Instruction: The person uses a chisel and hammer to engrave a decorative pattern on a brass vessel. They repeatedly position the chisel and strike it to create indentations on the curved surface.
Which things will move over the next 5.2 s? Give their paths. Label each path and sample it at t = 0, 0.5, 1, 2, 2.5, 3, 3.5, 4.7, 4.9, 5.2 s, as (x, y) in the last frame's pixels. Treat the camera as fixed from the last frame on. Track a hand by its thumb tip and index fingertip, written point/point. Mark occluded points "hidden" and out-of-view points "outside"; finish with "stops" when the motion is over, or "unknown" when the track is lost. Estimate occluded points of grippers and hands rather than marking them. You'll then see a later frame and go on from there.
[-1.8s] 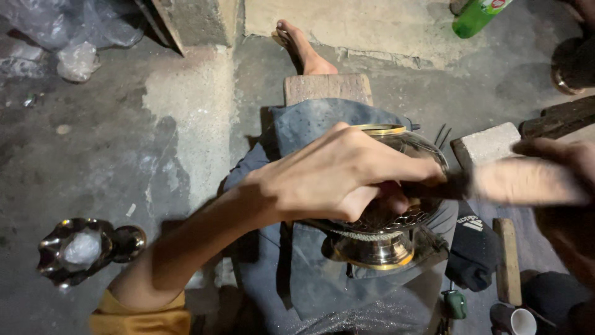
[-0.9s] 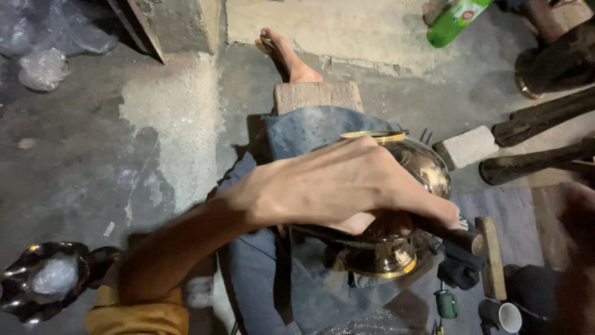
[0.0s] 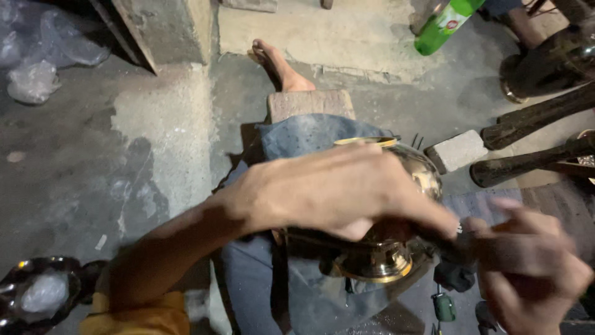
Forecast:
wooden-handled chisel with red band: (435, 243) (447, 229) (446, 234) (417, 190) (392, 182) (396, 212) (348, 163) (310, 186) (342, 171) (349, 165)
flat wooden hammering stick: (521, 255) (539, 258) (533, 229) (522, 170) (570, 129) (479, 213) (392, 98) (521, 131) (464, 206) (510, 120)
left hand: (377, 206)/(443, 225) (408, 209)/(464, 228) (413, 218)/(467, 231) (393, 195)/(431, 187) (368, 189)/(412, 171) (348, 207)/(411, 202) (355, 164)/(355, 153) (341, 185)/(321, 166) (361, 185)/(345, 172) (366, 174)/(356, 169)
right hand: (480, 235)/(498, 220) (493, 239)/(501, 243) (496, 238)/(511, 232) (492, 204)/(511, 169) (501, 187)/(512, 134) (482, 181)/(522, 134) (429, 103)/(374, 53) (467, 157)/(487, 147) (437, 198)/(439, 201) (467, 141)/(477, 139)

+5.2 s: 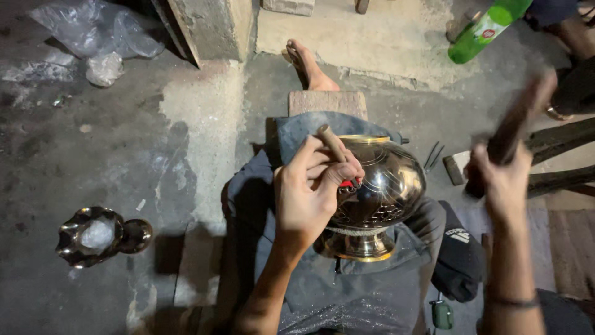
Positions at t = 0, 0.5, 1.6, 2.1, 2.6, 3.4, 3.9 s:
wooden-handled chisel with red band: (337, 153) (337, 155) (331, 161) (333, 164) (345, 155) (401, 161) (421, 190)
flat wooden hammering stick: (513, 130) (324, 112) (324, 115) (317, 121) (329, 83) (483, 126) hidden
left hand: (351, 162)/(343, 157) (350, 158)/(340, 154) (349, 165)/(338, 166) (352, 166)/(338, 164) (358, 162)/(350, 162) (382, 168)/(405, 148) (398, 196)/(429, 185)
right hand: (469, 148)/(481, 147) (379, 54)/(340, 51) (377, 85)/(337, 64) (381, 85)/(349, 60) (408, 74)/(365, 47) (479, 138)/(505, 86) (493, 184)/(527, 154)

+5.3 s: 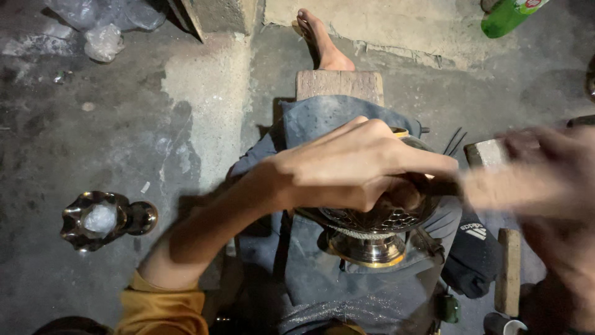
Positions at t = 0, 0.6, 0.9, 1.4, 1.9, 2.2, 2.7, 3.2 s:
wooden-handled chisel with red band: (431, 186) (394, 148) (395, 150) (325, 157) (340, 152) (342, 150) (337, 160) (336, 175)
flat wooden hammering stick: (525, 191) (569, 90) (423, 93) (545, 132) (550, 111) (400, 51) (331, 101) (270, 93)
left hand: (411, 181)/(449, 181) (384, 155)/(399, 139) (376, 168)/(390, 153) (356, 162)/(346, 154) (357, 161)/(350, 156) (358, 161)/(350, 157) (354, 169)/(347, 169) (353, 178)/(347, 180)
right hand: (512, 160)/(529, 150) (511, 96)/(519, 90) (470, 102)/(466, 65) (490, 165)/(504, 145) (498, 152)/(504, 144) (474, 64)/(464, 41) (406, 74)/(390, 30) (392, 81)/(364, 40)

